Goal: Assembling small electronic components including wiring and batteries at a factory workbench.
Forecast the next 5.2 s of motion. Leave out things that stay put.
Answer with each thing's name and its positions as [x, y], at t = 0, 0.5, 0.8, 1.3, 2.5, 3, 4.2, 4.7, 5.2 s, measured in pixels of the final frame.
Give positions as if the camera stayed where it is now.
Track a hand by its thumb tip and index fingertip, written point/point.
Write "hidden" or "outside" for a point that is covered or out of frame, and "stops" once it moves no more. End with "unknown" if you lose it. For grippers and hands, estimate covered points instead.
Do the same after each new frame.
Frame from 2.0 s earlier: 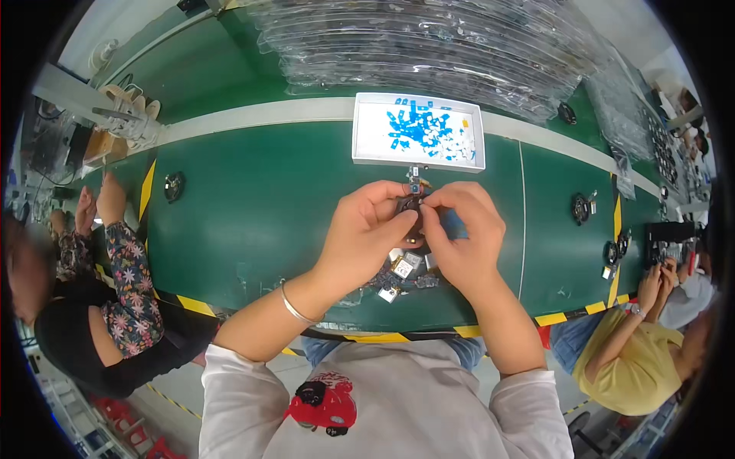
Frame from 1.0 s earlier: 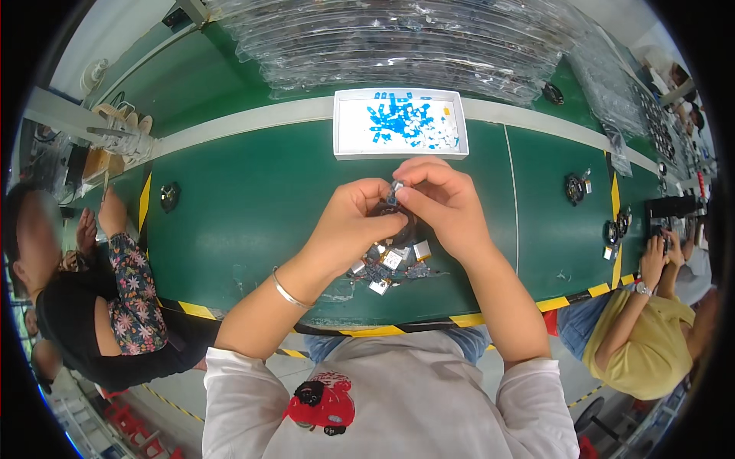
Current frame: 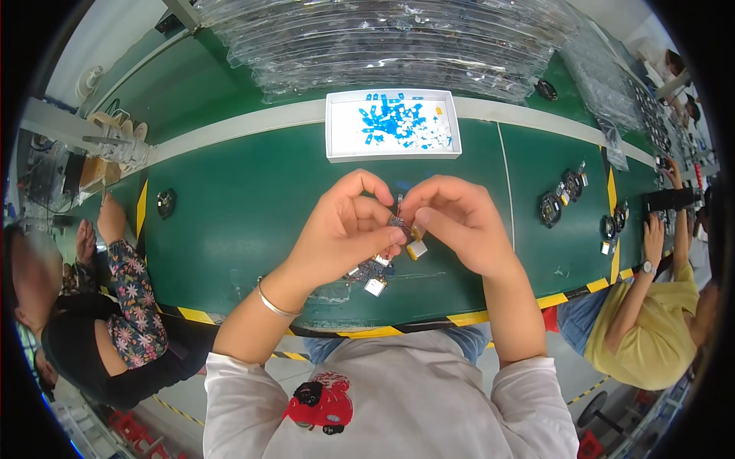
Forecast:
round black watch case: [165, 203] [165, 203] [165, 203] [165, 203] [185, 186] [374, 214] [379, 214] [374, 213] [363, 205]
small circuit board with wired battery: [396, 224] [390, 233] [397, 225] [397, 227] [432, 200] [428, 200] [427, 218] [423, 217] [420, 214]
left hand: [399, 232]/[394, 216] [391, 217]/[400, 225] [393, 217]/[402, 221] [395, 220]/[402, 225] [190, 187]/[174, 179] [386, 204]/[401, 184] [388, 214]/[404, 189] [390, 212]/[404, 191] [381, 198]/[391, 192]
right hand: [420, 215]/[404, 207] [405, 213]/[392, 201] [397, 212]/[393, 199] [409, 210]/[409, 207] [435, 201]/[432, 193] [424, 203]/[423, 193] [414, 216]/[415, 205] [413, 212]/[411, 203] [402, 213]/[400, 193]

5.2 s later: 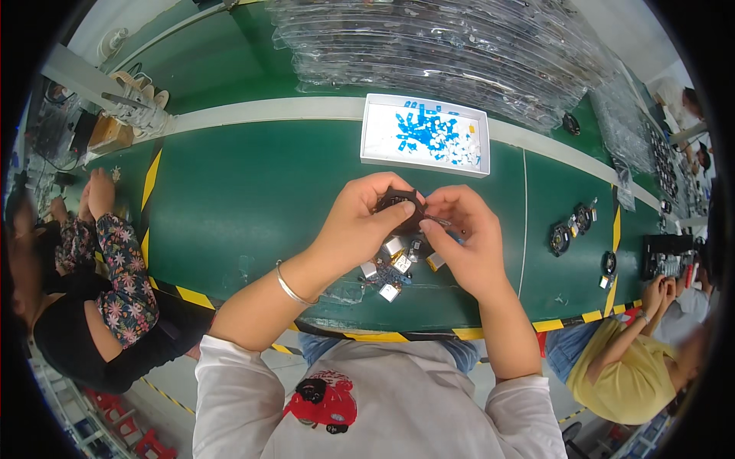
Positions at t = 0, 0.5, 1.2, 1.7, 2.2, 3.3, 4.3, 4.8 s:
round black watch case: [401, 211] [400, 221] [405, 227] [400, 225] [389, 219] [389, 223] [411, 222] [410, 220]
small circuit board with wired battery: [444, 227] [435, 223] [411, 189] [405, 188] [394, 183] [402, 181] [420, 184] [436, 193]
left hand: [409, 207]/[419, 202] [403, 212]/[414, 207] [415, 203]/[424, 211] [412, 202]/[417, 202] [405, 195]/[405, 198] [405, 192]/[407, 201] [410, 220]/[424, 201] [413, 221]/[416, 203]
right hand: [426, 224]/[428, 204] [422, 239]/[420, 216] [436, 215]/[428, 196] [428, 218]/[429, 213] [441, 221]/[436, 216] [448, 210]/[444, 204] [437, 217]/[441, 207] [429, 216]/[431, 209]

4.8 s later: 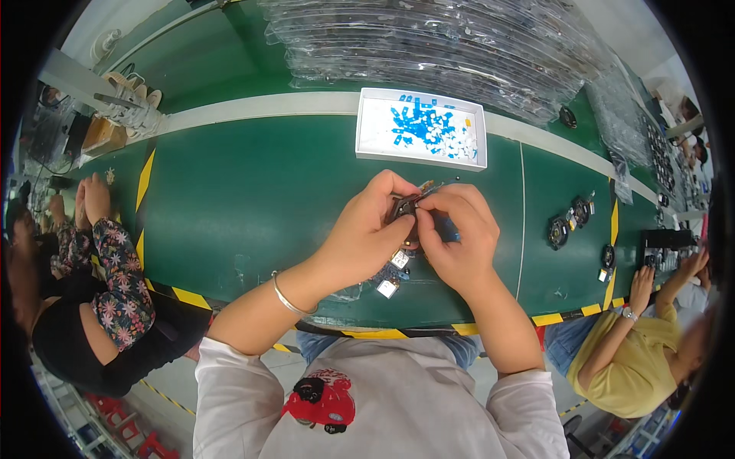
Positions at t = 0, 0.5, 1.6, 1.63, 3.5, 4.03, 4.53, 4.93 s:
round black watch case: [408, 215] [413, 216] [398, 218] [396, 218] [564, 190] stops
small circuit board with wired battery: [433, 187] [436, 188] [429, 196] [427, 197] [573, 206] stops
small circuit board with wired battery: hidden hidden hidden hidden [428, 229] [425, 225] [419, 220] [425, 200]
left hand: [410, 216]/[413, 197] [418, 228]/[415, 199] [408, 207]/[415, 201] [408, 207]/[414, 201] [426, 238]/[435, 233] [422, 225]/[429, 226] [417, 220]/[423, 220] [414, 199]/[426, 181]
right hand: [427, 211]/[428, 203] [430, 211]/[434, 205] [440, 206]/[438, 191] [437, 207]/[436, 192] [439, 220]/[436, 210] [441, 215]/[441, 206] [492, 156]/[483, 138] [423, 211]/[427, 195]

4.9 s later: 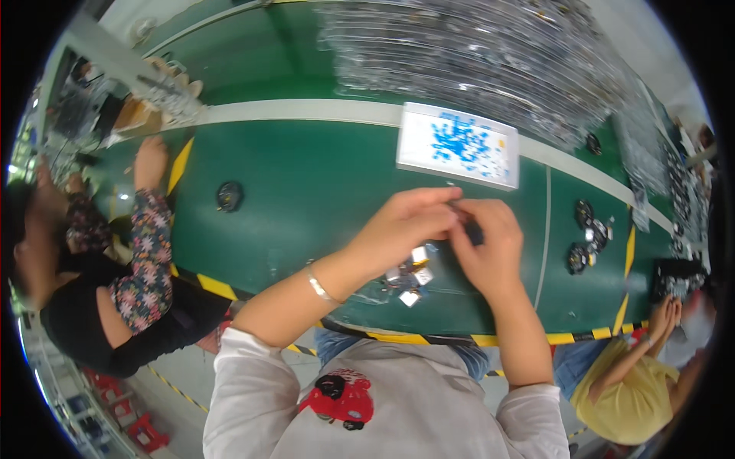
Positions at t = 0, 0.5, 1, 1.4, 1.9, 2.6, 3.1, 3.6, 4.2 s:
round black watch case: [230, 196] [225, 196] [399, 193] [434, 208] [440, 220] [443, 222] [434, 220] [433, 222] [430, 244]
small circuit board with wired battery: [458, 213] [480, 209] [470, 215] [460, 227] [465, 232] [470, 227] [459, 225] stops
left hand: [449, 212]/[460, 196] [237, 174]/[226, 161] [394, 198]/[400, 179] [435, 209]/[449, 196] [438, 220]/[455, 205] [441, 224]/[457, 205] [442, 213]/[448, 209] [436, 213]/[448, 210] [452, 242]/[447, 231]
right hand: [455, 224]/[460, 209] [487, 214]/[489, 207] [478, 218]/[482, 213] [464, 230]/[469, 228] [467, 235]/[469, 233] [465, 229]/[469, 226] [460, 229]/[459, 225] [464, 232]/[464, 218] [470, 223]/[475, 212]

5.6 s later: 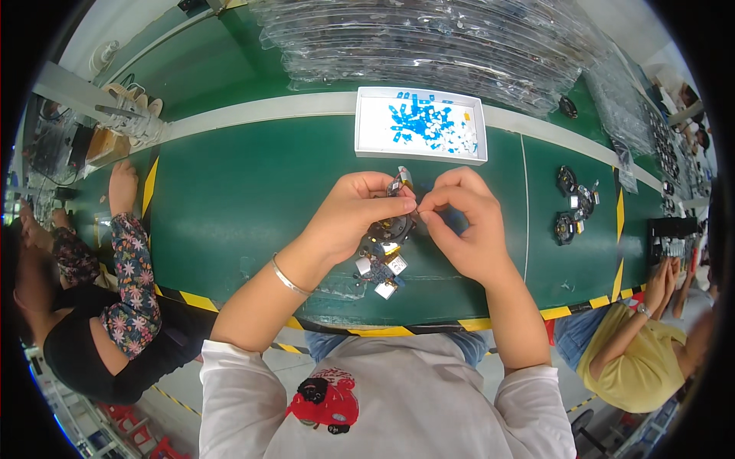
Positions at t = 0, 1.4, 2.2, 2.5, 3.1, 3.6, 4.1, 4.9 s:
black watch case with circuit board: [564, 227] [564, 227] [564, 227] [564, 227] [564, 227] [587, 235] [602, 242] [604, 245]
round black watch case: [566, 180] [566, 180] [566, 180] [566, 180] [566, 180] [568, 182] [598, 189] [610, 193]
round black watch case: [390, 220] [402, 209] [413, 211] [393, 206] [401, 219] [552, 207] [585, 203] [595, 208]
small circuit board with wired battery: [400, 182] [419, 168] [435, 182] [418, 179] hidden hidden hidden [599, 227]
left hand: [409, 202]/[409, 198] [409, 207]/[421, 186] [411, 214]/[429, 182] [397, 195]/[411, 182] [411, 210]/[419, 199] [387, 198]/[394, 192] [379, 210]/[381, 199] [367, 221]/[368, 210]
right hand: [428, 215]/[428, 207] [438, 202]/[442, 191] [431, 204]/[432, 196] [437, 201]/[432, 192] [424, 206]/[427, 195] [538, 201]/[572, 183] [569, 190]/[594, 176] [376, 240]/[379, 226]

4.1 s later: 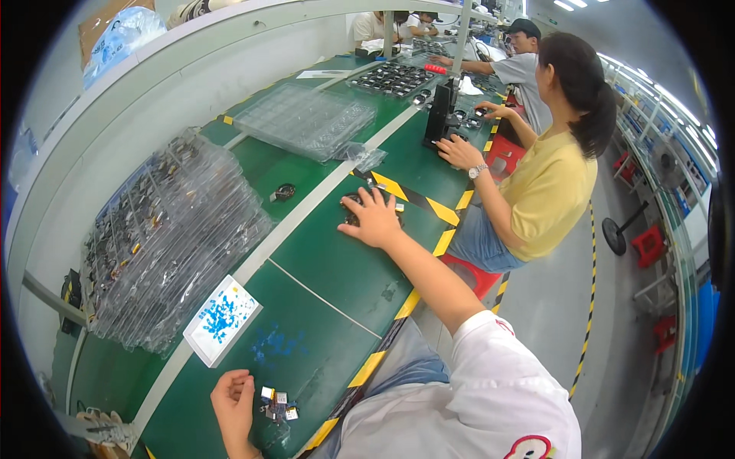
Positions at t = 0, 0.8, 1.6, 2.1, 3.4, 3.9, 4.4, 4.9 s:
small circuit board with wired battery: hidden [261, 383] [249, 375] [246, 371] [252, 380] [266, 386] [256, 386] [243, 387]
left hand: [249, 380]/[246, 373] [252, 390]/[245, 386] [242, 379]/[239, 377] [243, 378]/[238, 373] [254, 388]/[241, 378] [256, 388]/[249, 385] [248, 382]/[245, 380] [223, 381]/[223, 382]
right hand: [340, 230]/[344, 198] [266, 394]/[262, 386] [252, 375]/[254, 370] [250, 376]/[252, 370] [253, 378]/[253, 375] [255, 380]/[256, 379] [258, 383]/[256, 379] [260, 385]/[264, 379]

